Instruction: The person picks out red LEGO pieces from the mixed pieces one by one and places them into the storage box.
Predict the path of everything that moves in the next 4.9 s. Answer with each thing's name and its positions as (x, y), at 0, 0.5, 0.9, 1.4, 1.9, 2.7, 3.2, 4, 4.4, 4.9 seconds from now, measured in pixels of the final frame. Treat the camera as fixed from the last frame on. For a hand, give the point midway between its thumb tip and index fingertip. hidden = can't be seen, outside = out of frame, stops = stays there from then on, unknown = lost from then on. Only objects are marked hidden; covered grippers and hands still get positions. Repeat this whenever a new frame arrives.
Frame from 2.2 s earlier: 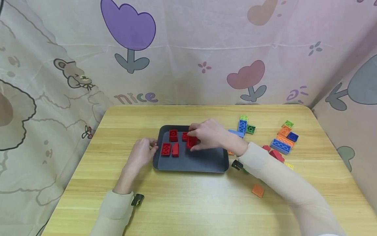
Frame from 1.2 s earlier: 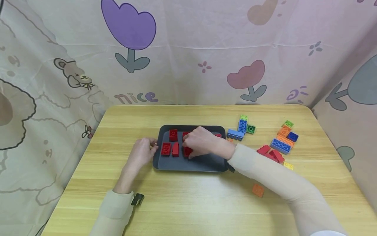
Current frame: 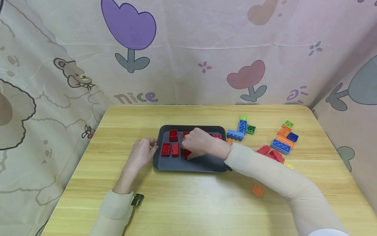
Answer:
right hand: (183, 156) (181, 155) (180, 152) (187, 147) (201, 143) (226, 141) (241, 143) (257, 151) (257, 155) (259, 155)

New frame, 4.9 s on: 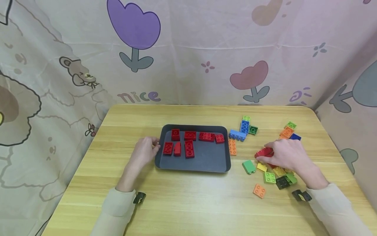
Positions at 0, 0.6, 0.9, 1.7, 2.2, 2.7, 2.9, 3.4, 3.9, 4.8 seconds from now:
long red LEGO brick: (263, 153) (263, 153) (264, 152) (262, 148) (256, 144) (251, 140) (248, 138) (238, 137) (227, 137) (212, 141)
right hand: (261, 156) (261, 156) (261, 155) (259, 149) (254, 146) (249, 142) (246, 141) (235, 139) (223, 140) (207, 142)

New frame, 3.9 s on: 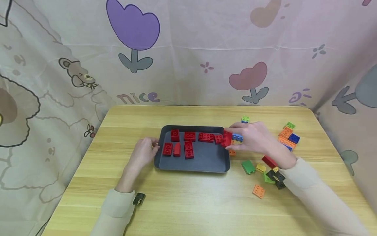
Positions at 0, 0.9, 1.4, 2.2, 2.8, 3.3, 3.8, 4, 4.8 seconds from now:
long red LEGO brick: (226, 138) (212, 142) (204, 144) (199, 151) stops
right hand: (223, 140) (206, 143) (198, 146) (193, 152) (192, 153) (192, 154) (192, 152) (195, 151) (216, 145)

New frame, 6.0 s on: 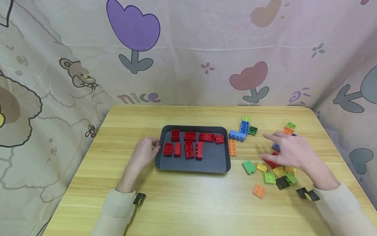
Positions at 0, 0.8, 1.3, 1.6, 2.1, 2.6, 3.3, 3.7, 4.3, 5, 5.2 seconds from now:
red sloped LEGO brick: (276, 154) (276, 154) (277, 154) (277, 154) (276, 153) (277, 149) (269, 143) (260, 140) (246, 140) (230, 140) (225, 140)
right hand: (261, 148) (276, 156) (276, 157) (275, 158) (276, 156) (275, 151) (269, 145) (258, 142) (244, 142) (225, 142) (220, 142)

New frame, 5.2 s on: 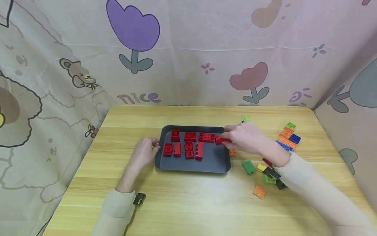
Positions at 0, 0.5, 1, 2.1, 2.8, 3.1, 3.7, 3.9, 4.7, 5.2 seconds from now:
red sloped LEGO brick: (224, 140) (216, 143) (210, 145) stops
right hand: (220, 142) (211, 146) (206, 148) (204, 149) (208, 146) (216, 144) (238, 142) (244, 143) (264, 155) (267, 161)

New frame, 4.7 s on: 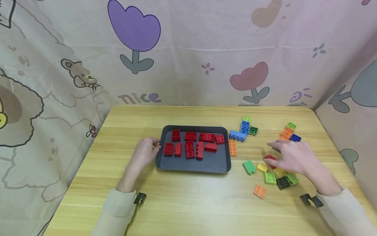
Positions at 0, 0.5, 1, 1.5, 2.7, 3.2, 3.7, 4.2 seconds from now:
red curved LEGO brick: (270, 160) (272, 161) (270, 160) (266, 156) (227, 150) (215, 155) (211, 158) (210, 159)
right hand: (265, 155) (267, 161) (268, 162) (263, 157) (223, 153) (211, 157) (208, 160) (208, 161)

